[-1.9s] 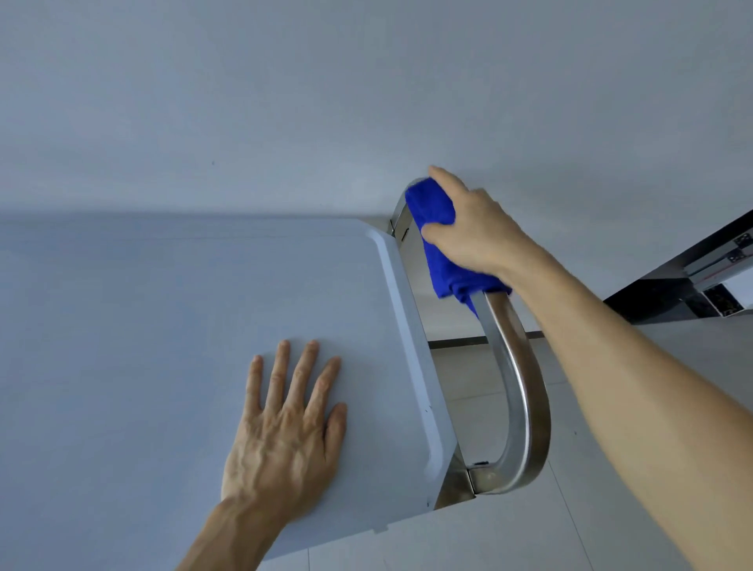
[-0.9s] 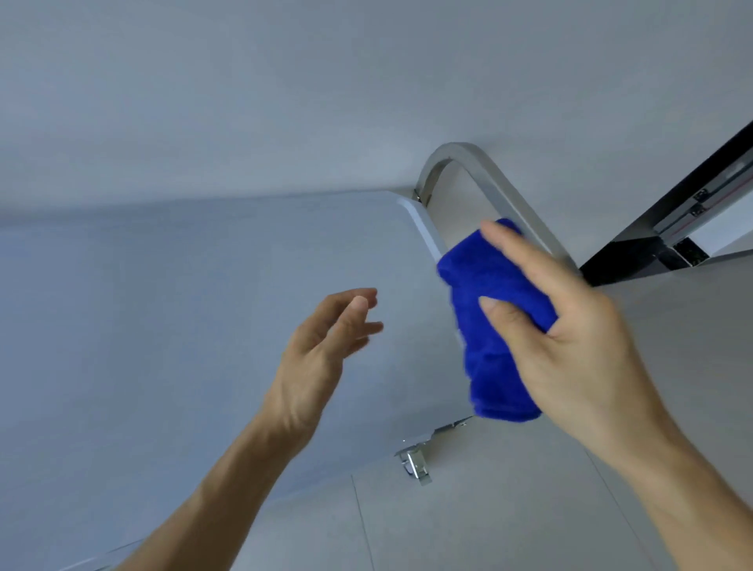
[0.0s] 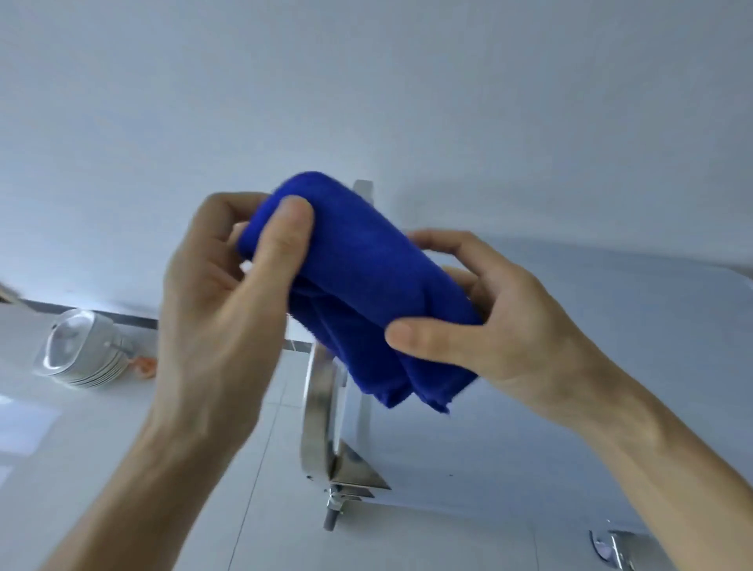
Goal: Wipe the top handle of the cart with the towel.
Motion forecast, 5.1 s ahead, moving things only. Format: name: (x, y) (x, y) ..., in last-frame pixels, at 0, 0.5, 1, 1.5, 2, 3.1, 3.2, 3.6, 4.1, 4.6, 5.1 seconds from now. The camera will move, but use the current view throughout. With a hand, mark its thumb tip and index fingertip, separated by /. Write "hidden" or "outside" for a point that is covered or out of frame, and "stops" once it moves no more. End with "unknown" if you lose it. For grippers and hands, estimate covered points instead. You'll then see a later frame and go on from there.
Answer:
blue towel: (362, 288) (365, 324) (343, 208) (378, 237) (381, 208) (319, 410) (319, 424) (362, 361) (329, 443) outside (430, 553)
left hand: (293, 206)/(301, 219) (378, 275)/(338, 245) (390, 233)/(380, 201) (389, 249)/(382, 213) (393, 186)/(402, 196) (345, 407)/(358, 400) (345, 417)/(361, 411) (374, 354)/(381, 335) (351, 443)/(363, 428) outside (434, 532)/(421, 503)
right hand: (396, 341)/(399, 247) (374, 309)/(368, 292) (425, 363)/(431, 330) (420, 365)/(426, 329) (422, 362)/(429, 327) (421, 365)/(424, 324) (422, 365)/(424, 323) (419, 359)/(420, 322) (435, 373)/(437, 372) (478, 530)/(471, 514) (434, 566)/(428, 524)

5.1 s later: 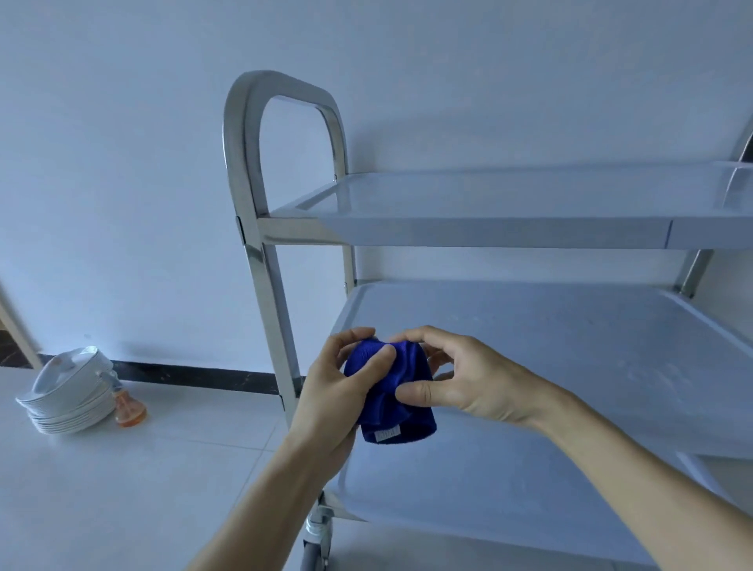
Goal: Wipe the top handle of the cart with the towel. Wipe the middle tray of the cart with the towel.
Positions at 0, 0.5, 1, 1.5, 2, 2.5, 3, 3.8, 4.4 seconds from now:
blue towel: (391, 391) (445, 344) (450, 369) (444, 385) (449, 393) (594, 389) (495, 426) (588, 423) (542, 420)
left hand: (391, 349)/(377, 333) (412, 353)/(404, 314) (406, 416)/(412, 386) (382, 440)/(383, 424) (374, 416)/(367, 384) (366, 421)/(366, 380) (350, 416)/(359, 378) (349, 393)/(358, 369) (443, 387)/(447, 355)
right hand: (391, 388)/(384, 346) (480, 338)/(488, 330) (419, 361)/(433, 331) (447, 337)/(437, 328) (402, 363)/(403, 354) (542, 363)/(531, 347) (456, 479)/(441, 406) (546, 458)/(534, 401) (487, 441)/(494, 392)

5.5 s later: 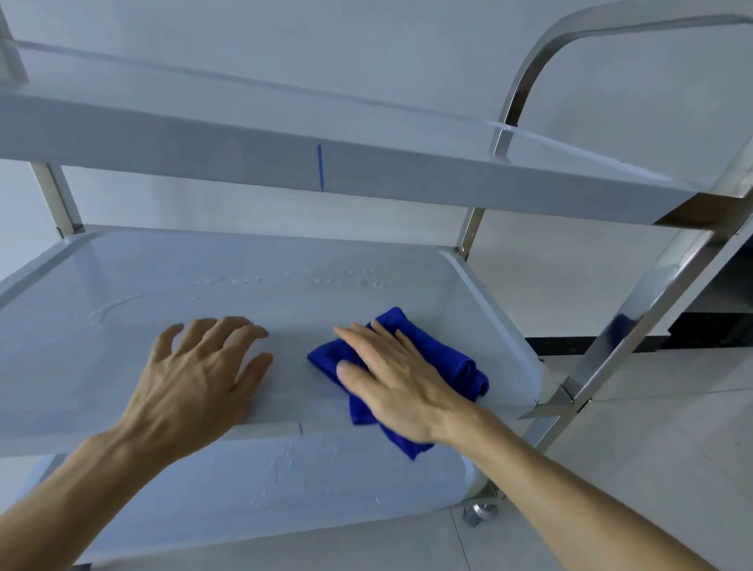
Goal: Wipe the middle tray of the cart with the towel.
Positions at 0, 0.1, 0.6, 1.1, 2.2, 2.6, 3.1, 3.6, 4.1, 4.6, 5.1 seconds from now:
blue towel: (400, 377) (396, 391) (480, 318) (444, 350) (461, 278) (352, 292) (406, 312) (418, 352) (479, 357) (371, 352) (470, 345)
left hand: (267, 355)/(262, 350) (280, 360)/(279, 322) (280, 376)/(284, 326) unknown
right hand: (344, 364)/(338, 327) (345, 393)/(339, 348) (440, 298)/(444, 297) (403, 338)/(395, 311) (425, 263)/(428, 265) (318, 295)/(314, 271) (367, 303)/(370, 279) (380, 342)/(374, 311) (443, 349)/(429, 325) (317, 358)/(318, 319) (422, 335)/(424, 307)

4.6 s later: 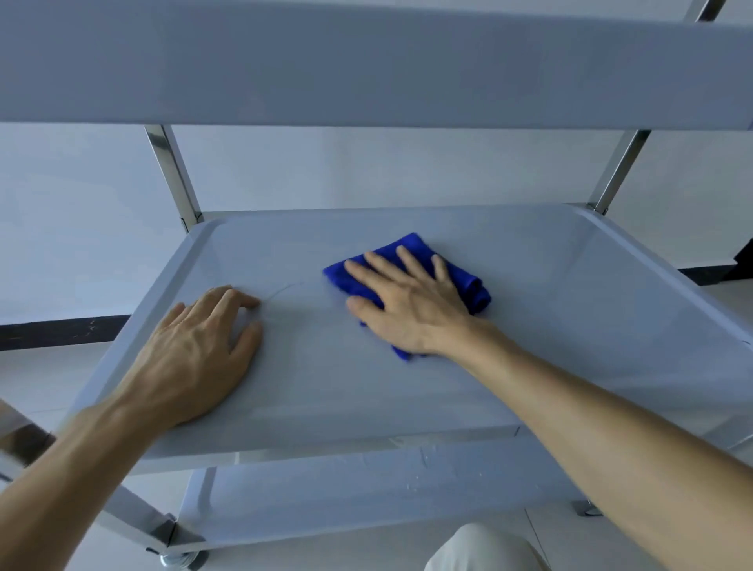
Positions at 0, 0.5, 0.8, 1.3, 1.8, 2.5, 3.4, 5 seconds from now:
blue towel: (406, 290) (511, 276) (382, 329) (474, 264) (496, 271) (394, 276) (340, 329) (299, 414)
left hand: (256, 323)/(255, 307) (261, 310)/(268, 276) (252, 304)/(261, 276) (262, 305)/(266, 273) (250, 308)/(260, 274) (243, 310)/(256, 278) (226, 305)/(227, 277) (325, 435)/(343, 394)
right hand: (351, 298)/(349, 262) (459, 269)/(459, 242) (325, 346)/(312, 297) (421, 260)/(423, 234) (459, 277)/(445, 248) (377, 298)/(349, 269) (311, 348)/(282, 301) (437, 291)/(427, 266)

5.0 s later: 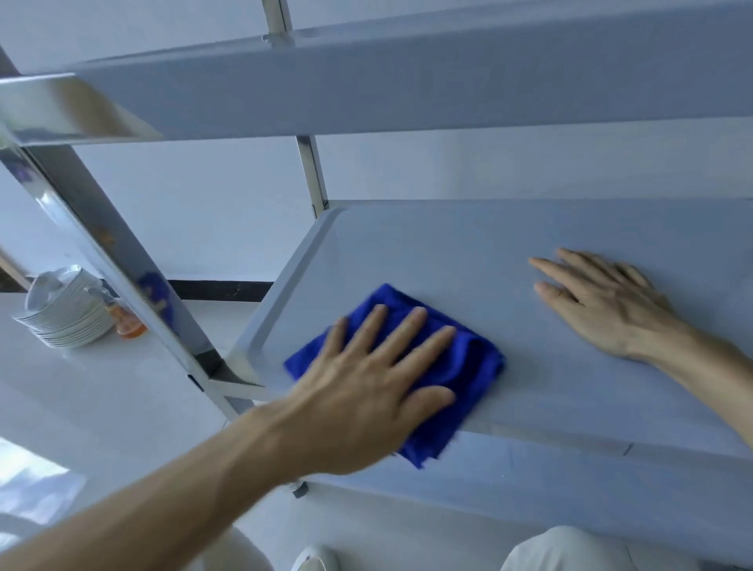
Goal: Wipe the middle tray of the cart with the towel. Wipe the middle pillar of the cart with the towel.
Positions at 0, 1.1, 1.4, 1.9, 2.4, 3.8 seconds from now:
blue towel: (400, 371) (323, 261) (377, 242) (337, 229) (397, 270) (39, 300)
left hand: (422, 391)/(439, 363) (355, 252)/(349, 230) (429, 233)/(404, 209) (380, 215)/(358, 204) (445, 278)/(442, 236) outside
right hand: (543, 282)/(534, 257) (528, 302)/(519, 267) (527, 297)/(510, 261) (533, 299)/(511, 260) (513, 283)/(509, 251) (366, 282)/(368, 252)

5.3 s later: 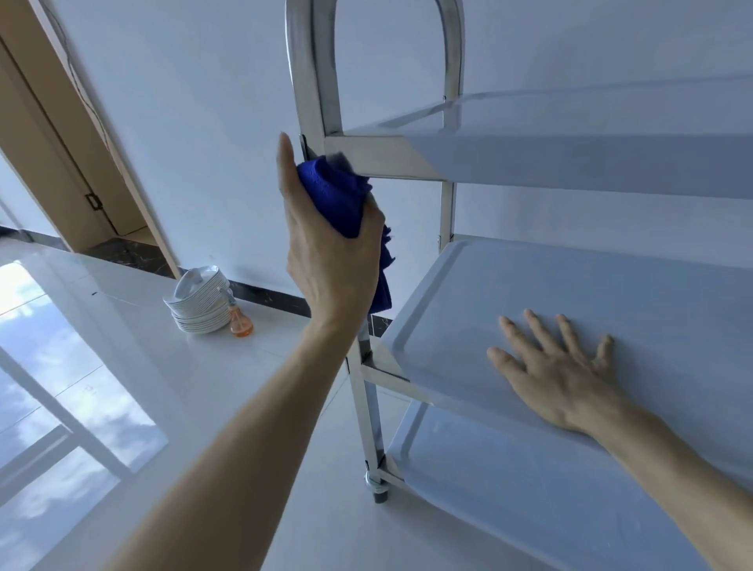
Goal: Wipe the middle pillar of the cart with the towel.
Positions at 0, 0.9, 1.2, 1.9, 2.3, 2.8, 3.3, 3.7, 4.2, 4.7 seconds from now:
blue towel: (348, 224) (377, 338) (379, 368) (643, 314) (739, 383) outside hidden hidden hidden hidden
left hand: (368, 203)/(285, 137) (390, 311)/(356, 279) (403, 334)/(372, 302) (654, 283)/(641, 263) (729, 281)/(728, 327) outside outside outside outside outside
right hand: (495, 347)/(503, 313) (497, 326)/(509, 299) (496, 322)/(506, 300) outside (701, 398)/(725, 343) outside unknown

